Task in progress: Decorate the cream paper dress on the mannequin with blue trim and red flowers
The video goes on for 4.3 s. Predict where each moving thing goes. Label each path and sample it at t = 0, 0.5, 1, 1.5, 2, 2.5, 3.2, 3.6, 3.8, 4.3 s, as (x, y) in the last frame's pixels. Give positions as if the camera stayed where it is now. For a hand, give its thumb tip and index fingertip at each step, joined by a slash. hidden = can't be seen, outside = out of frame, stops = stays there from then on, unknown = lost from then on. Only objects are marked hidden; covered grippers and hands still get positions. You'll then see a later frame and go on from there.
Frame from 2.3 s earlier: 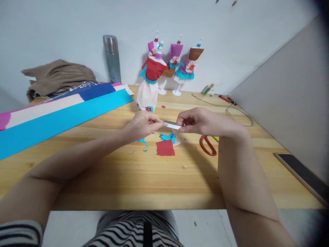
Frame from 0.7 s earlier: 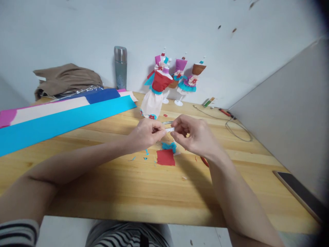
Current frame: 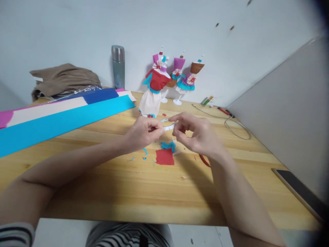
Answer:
white tape roll: (168, 126) (166, 124) (167, 125) (171, 125) (168, 128) (169, 126) (171, 130) (171, 138) (173, 141) (171, 139)
red and yellow handled scissors: (205, 160) (205, 160) (205, 160) (205, 160) (209, 149) (207, 156) (197, 154) (205, 155) (205, 161) (206, 156)
left hand: (164, 131)/(159, 139) (162, 129)/(160, 137) (163, 131)/(160, 138) (164, 128)/(164, 133) (163, 125)/(162, 130) (163, 129)/(163, 134) (167, 135)/(165, 139) (167, 142)/(164, 147) (166, 147)/(162, 152) (168, 141)/(166, 145)
right hand: (176, 134)/(169, 128) (170, 129)/(168, 134) (191, 118)/(194, 119) (206, 145)/(208, 143) (212, 151)/(212, 145) (208, 158)/(193, 149) (191, 154)/(193, 150) (205, 149)/(205, 148) (192, 143)/(184, 135) (205, 155)/(208, 146)

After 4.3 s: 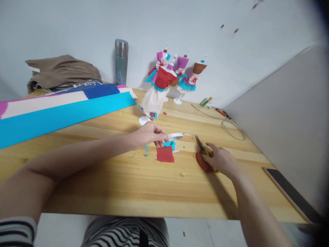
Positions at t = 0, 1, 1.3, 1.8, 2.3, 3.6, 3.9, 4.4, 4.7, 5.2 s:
white tape roll: (174, 137) (173, 132) (175, 134) (177, 135) (175, 130) (184, 139) (180, 124) (183, 127) hidden hidden
red and yellow handled scissors: (204, 154) (200, 174) (196, 173) (185, 165) hidden (202, 150) stops
left hand: (171, 139)/(169, 143) (170, 133)/(168, 138) (172, 135)/(169, 140) (173, 138)/(168, 142) (169, 132)/(169, 137) (172, 136)/(167, 140) (168, 127)/(167, 132) (171, 129)/(166, 134) (171, 130)/(166, 135) (167, 134)/(164, 140)
right hand: (203, 153)/(205, 145) (198, 164)/(179, 166) (207, 171)/(181, 168) (184, 165)/(171, 160) unknown

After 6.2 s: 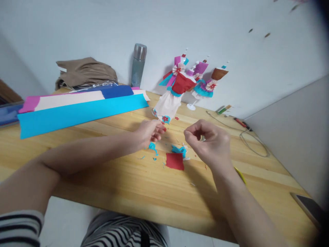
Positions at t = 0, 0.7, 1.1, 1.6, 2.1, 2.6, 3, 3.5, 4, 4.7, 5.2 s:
small piece of tape: (185, 132) (168, 123) hidden hidden hidden hidden hidden hidden hidden hidden hidden
left hand: (164, 123)/(167, 129) (163, 121)/(161, 121) (164, 118)/(164, 121) (163, 118)/(164, 122) (163, 117)/(163, 122) (162, 117)/(163, 123) (162, 116)/(162, 122) (162, 116)/(162, 122) (163, 118)/(164, 122) (165, 124)/(166, 124) (164, 124)/(165, 124)
right hand: (185, 132)/(185, 136) (168, 124)/(171, 126) (166, 126)/(169, 128) (166, 127)/(169, 129) (166, 126)/(169, 128) (165, 130)/(168, 131) (168, 128)/(169, 130) (170, 123)/(172, 126) (167, 121)/(167, 124) (170, 123)/(170, 124) (166, 125)/(168, 127)

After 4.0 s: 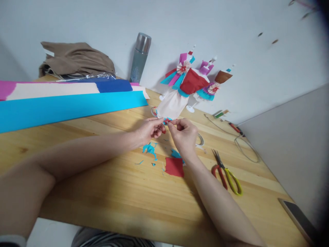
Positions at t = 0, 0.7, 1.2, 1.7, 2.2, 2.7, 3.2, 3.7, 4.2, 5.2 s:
left hand: (164, 119)/(165, 123) (167, 126)/(168, 126) (165, 126)/(167, 126) (159, 125)/(162, 124) (153, 111)/(155, 115) (151, 108)/(154, 113) (152, 111)/(154, 111) (152, 113)/(154, 113) (152, 114)/(154, 114) (152, 118)/(155, 116)
right hand: (170, 122)/(169, 126) (173, 125)/(173, 127) (169, 127)/(172, 131) (172, 128)/(173, 130) (169, 128)/(169, 131) (159, 120)/(160, 123) (159, 114)/(158, 117) (158, 116)/(156, 119) (154, 119)/(155, 122) (152, 122)/(153, 126)

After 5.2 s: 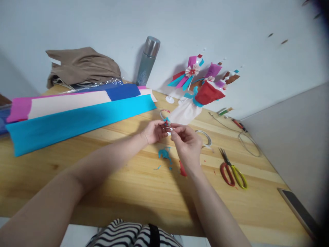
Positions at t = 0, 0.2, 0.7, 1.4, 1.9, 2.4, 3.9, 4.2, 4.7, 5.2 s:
right hand: (171, 132)/(171, 135) (168, 130)/(170, 134) (163, 135)/(162, 138) (169, 128)/(170, 131) (164, 132)/(163, 134) (171, 127)/(169, 130) (169, 124)/(168, 126) stops

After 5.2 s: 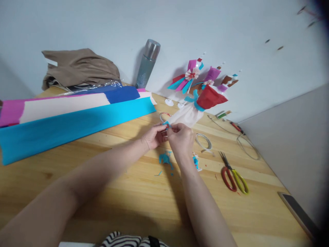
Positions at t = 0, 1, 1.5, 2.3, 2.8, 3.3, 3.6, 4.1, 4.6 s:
right hand: (170, 127)/(167, 128) (169, 129)/(167, 129) (171, 131)/(168, 131) (171, 130)/(167, 127) (171, 131)/(167, 127) (171, 132)/(167, 126) (185, 140)/(182, 139) (190, 129)/(188, 129) (191, 128)/(188, 128)

